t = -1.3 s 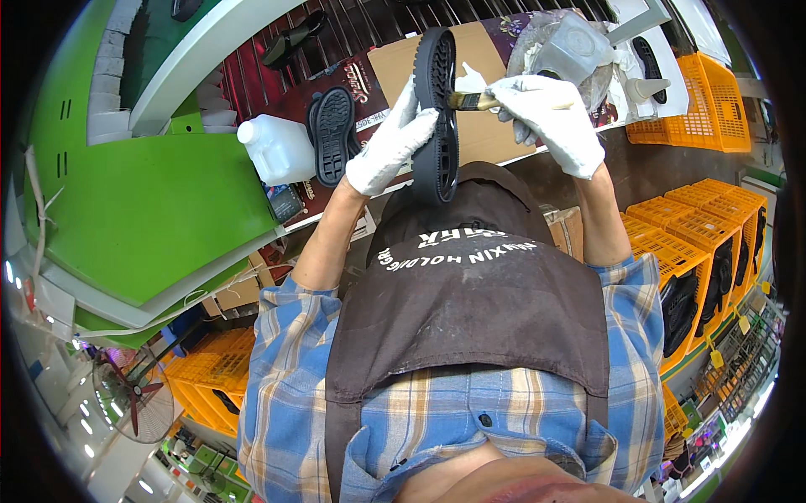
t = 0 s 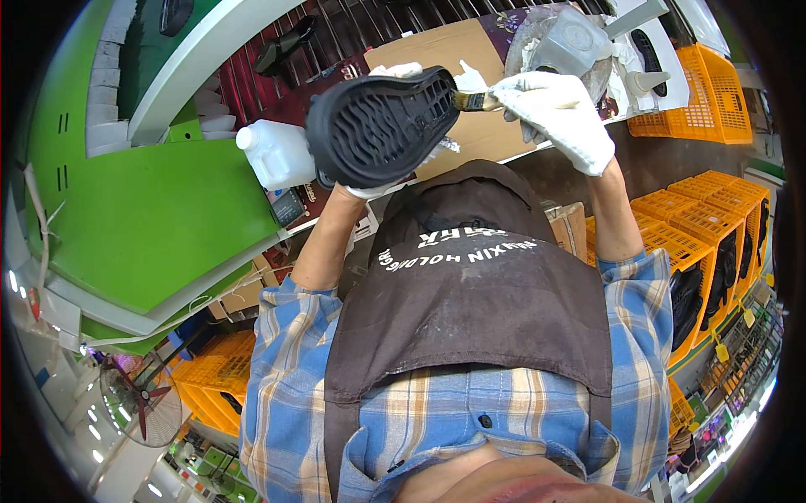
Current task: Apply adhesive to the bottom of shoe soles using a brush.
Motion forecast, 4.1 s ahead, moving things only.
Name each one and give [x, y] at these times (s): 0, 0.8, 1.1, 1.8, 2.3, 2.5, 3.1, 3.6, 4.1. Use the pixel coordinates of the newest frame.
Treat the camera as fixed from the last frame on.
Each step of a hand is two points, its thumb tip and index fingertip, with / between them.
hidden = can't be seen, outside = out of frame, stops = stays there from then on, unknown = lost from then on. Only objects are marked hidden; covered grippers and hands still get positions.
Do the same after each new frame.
black rubber shoe sole: [384, 126] [426, 142] [420, 138] [394, 120] [408, 161] [411, 162] [422, 154] [408, 132] [415, 137]
wooden-handled glue brush: [489, 101] [481, 129] [475, 152] [499, 130] [492, 136] [503, 126] [495, 125] [428, 185] [469, 128]
left hand: [434, 147]/[419, 89] [426, 123]/[425, 95] [420, 116]/[419, 93] [423, 126]/[424, 90] [373, 111]/[413, 130] [380, 112]/[420, 133] [399, 130]/[423, 114] [366, 111]/[414, 115] [379, 119]/[415, 116]
right hand: [505, 100]/[495, 95] [501, 122]/[490, 122] [497, 148]/[487, 145] [533, 84]/[503, 106] [514, 160]/[497, 144] [517, 148]/[501, 134] [502, 121]/[496, 116] [448, 204]/[433, 189] [466, 136]/[458, 119]

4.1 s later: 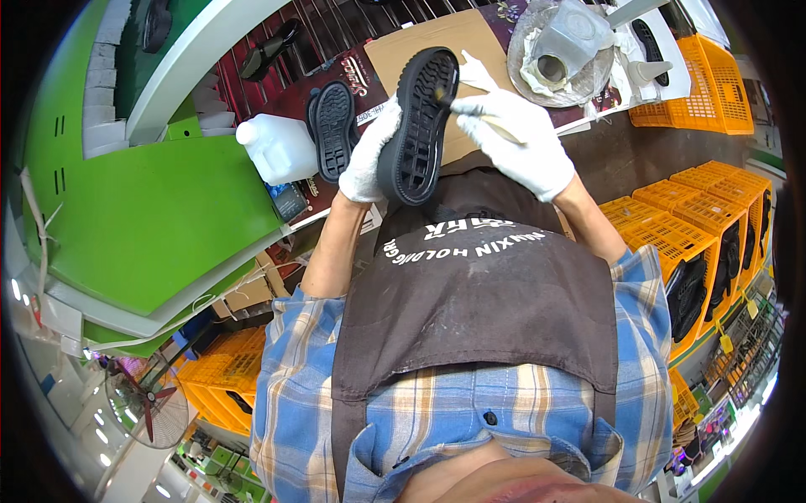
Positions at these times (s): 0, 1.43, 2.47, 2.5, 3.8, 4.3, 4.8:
black rubber shoe sole: [419, 126] [411, 100] [454, 106] [455, 101] hidden hidden hidden
wooden-handled glue brush: [476, 116] [451, 122] [578, 75] [580, 75] [615, 101] [598, 105] [602, 107]
left hand: [382, 108]/[420, 105] [374, 101]/[407, 90] [429, 104]/[469, 101] [429, 102]/[471, 98] outside outside outside
right hand: [473, 124]/[464, 106] [455, 139]/[443, 122] [605, 82]/[591, 70] [606, 81]/[592, 69] [633, 112]/[626, 102] [614, 118]/[606, 108] [619, 117]/[612, 107]

